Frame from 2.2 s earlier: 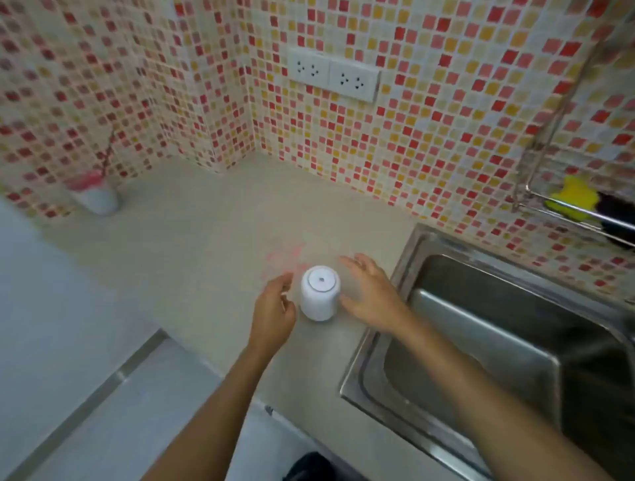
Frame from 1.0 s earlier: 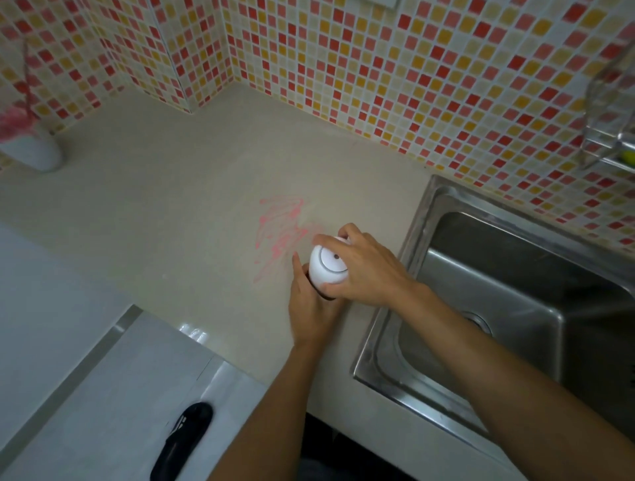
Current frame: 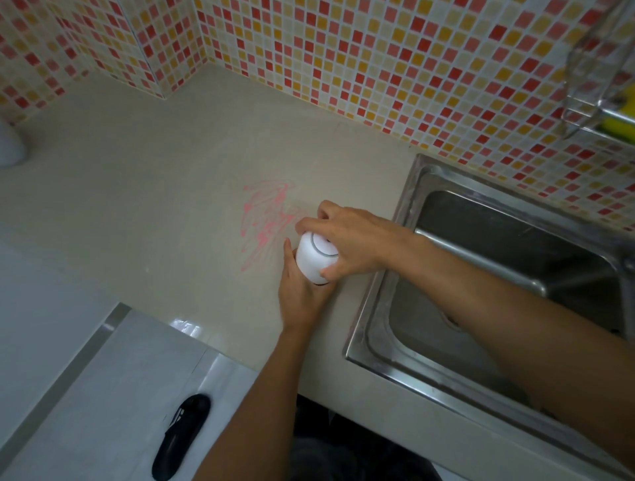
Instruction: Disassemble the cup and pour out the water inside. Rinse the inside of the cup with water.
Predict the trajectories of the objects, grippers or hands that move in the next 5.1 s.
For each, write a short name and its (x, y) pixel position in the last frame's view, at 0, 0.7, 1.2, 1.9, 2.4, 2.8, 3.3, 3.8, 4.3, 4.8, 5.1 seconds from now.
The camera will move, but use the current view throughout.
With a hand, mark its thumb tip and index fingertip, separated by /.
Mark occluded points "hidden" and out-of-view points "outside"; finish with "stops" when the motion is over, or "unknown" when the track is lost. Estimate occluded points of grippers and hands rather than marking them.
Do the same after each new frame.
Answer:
white cylindrical cup cover: (316, 257) (358, 210) (371, 208) (363, 221) stops
small clear plastic cup: hidden (326, 258) (323, 254) (325, 255) (383, 289) (467, 310) (457, 318) (475, 299) (598, 280) outside outside
left hand: (340, 273)/(288, 240) (344, 272)/(309, 244) (347, 269)/(305, 242) (346, 270)/(309, 243) (398, 312)/(372, 270) (455, 328)/(460, 295) (438, 324)/(457, 300) (457, 306)/(478, 276) (596, 312)/(598, 272) outside outside
right hand: (323, 273)/(301, 229) (373, 223)/(366, 171) (372, 226)/(382, 212) (356, 255)/(374, 219) (440, 343)/(470, 316) (528, 375)/(554, 359) (535, 383)/(551, 363) (541, 371)/(565, 350) outside outside outside/(634, 278)

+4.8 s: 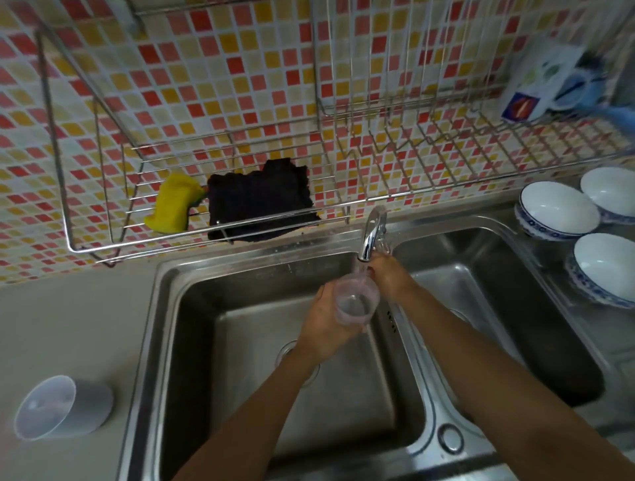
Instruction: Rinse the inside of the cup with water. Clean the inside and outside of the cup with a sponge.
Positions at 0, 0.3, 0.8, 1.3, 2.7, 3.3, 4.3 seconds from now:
small clear plastic cup: (355, 300) (356, 294) (348, 292) (350, 290) (311, 318) (256, 359) (178, 334)
yellow sponge: (174, 203) (174, 203) (174, 203) (174, 203) (174, 203) (174, 203) (156, 171)
left hand: (367, 327)/(359, 282) (372, 321)/(360, 277) (368, 319)/(348, 277) (369, 319)/(351, 274) (297, 335)/(301, 296) (280, 373)/(240, 345) (187, 354)/(152, 312)
right hand: (368, 266)/(365, 275) (374, 266)/(368, 263) (377, 240)/(377, 249) (382, 242)/(379, 247) (396, 318)/(396, 294) (316, 332)/(315, 304) (160, 183)/(161, 171)

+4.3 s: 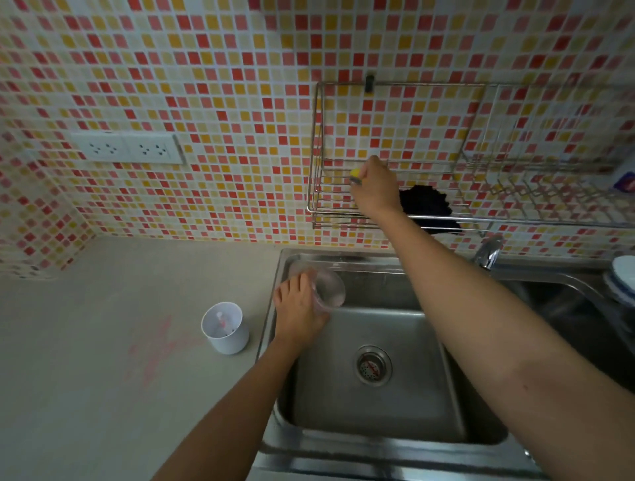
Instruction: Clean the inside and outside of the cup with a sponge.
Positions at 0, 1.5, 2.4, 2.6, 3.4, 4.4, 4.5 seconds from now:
small clear plastic cup: (326, 292) (375, 292) (371, 288) (373, 290) (374, 288) stops
yellow sponge: (357, 175) (381, 309) (391, 304) (385, 306) (390, 314) (394, 306) (383, 298)
left hand: (330, 309)/(312, 271) (366, 308)/(375, 277) (383, 315)/(367, 269) (375, 310)/(370, 268) (370, 304)/(373, 266) (380, 303)/(374, 260) (376, 304)/(375, 263)
right hand: (356, 182)/(361, 175) (398, 312)/(378, 305) (394, 305)/(378, 295) (395, 309)/(378, 301) (394, 309)/(378, 301) (396, 299)/(378, 295) (395, 306)/(377, 299)

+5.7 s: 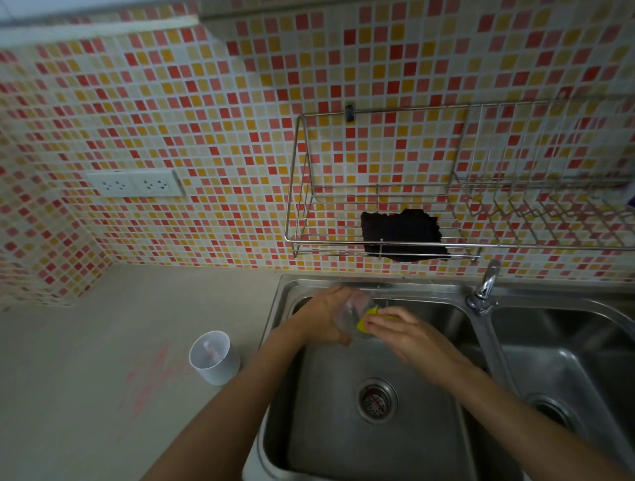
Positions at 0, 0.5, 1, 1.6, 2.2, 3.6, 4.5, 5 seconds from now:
yellow sponge: (367, 319) (367, 342) (364, 328) (370, 318) (360, 330) (370, 322) (371, 300) (373, 307)
left hand: (350, 338)/(359, 290) (357, 342)/(349, 295) (355, 342)/(355, 293) (362, 340)/(358, 293) (363, 334)/(352, 285) (349, 340)/(359, 293) (361, 332)/(360, 280) (360, 336)/(363, 283)
right hand: (386, 352)/(361, 327) (370, 337)/(350, 325) (378, 336)/(356, 325) (384, 344)/(366, 325) (370, 331)/(353, 321) (385, 346)/(365, 330) (387, 329)/(362, 314) (389, 333)/(368, 320)

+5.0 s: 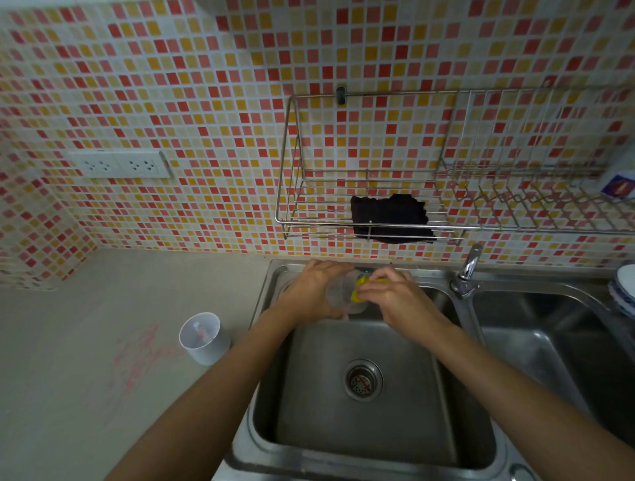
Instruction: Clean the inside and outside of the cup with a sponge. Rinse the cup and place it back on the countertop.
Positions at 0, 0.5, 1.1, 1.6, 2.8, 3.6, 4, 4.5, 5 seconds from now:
small clear plastic cup: (346, 292) (346, 287) (342, 301) (345, 317) (295, 304) (285, 281) (316, 283) (414, 302) (455, 310)
yellow sponge: (361, 288) (363, 299) (354, 300) (352, 327) (340, 324) (326, 210) (334, 214) stops
left hand: (348, 314)/(352, 264) (356, 318)/(346, 263) (342, 325)/(348, 274) (340, 345)/(350, 293) (297, 330)/(302, 279) (292, 305)/(289, 257) (327, 304)/(318, 263) (423, 329)/(417, 297) (466, 338)/(453, 300)
right hand: (376, 312)/(356, 300) (365, 311)/(354, 299) (367, 323)/(348, 308) (362, 344)/(344, 333) (334, 317)/(333, 308) (330, 200)/(322, 206) (355, 245)/(353, 226) (465, 297)/(477, 280) (469, 307)/(452, 282)

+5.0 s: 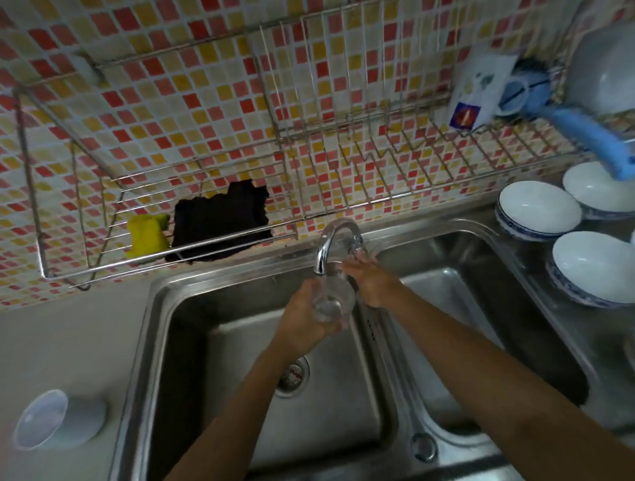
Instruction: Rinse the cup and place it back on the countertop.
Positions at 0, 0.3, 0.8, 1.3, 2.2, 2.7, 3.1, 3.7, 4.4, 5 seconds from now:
small clear plastic cup: (332, 300) (337, 309) (326, 315) (335, 309) (320, 308) (315, 309) (285, 350) (264, 412) (241, 407) outside
left hand: (346, 327)/(328, 289) (354, 333)/(335, 293) (343, 336)/(319, 300) (349, 330)/(329, 289) (340, 328)/(320, 289) (336, 330)/(313, 289) (305, 375)/(281, 333) (273, 443)/(268, 392) (237, 429)/(245, 381) outside/(21, 479)
right hand: (361, 279)/(341, 257) (356, 285)/(339, 259) (360, 286)/(339, 259) (361, 287)/(339, 260) (357, 252)/(356, 258) (353, 254)/(355, 255) (338, 373)/(347, 344) (330, 428)/(343, 394) (327, 429)/(339, 393) (143, 447)/(158, 405)

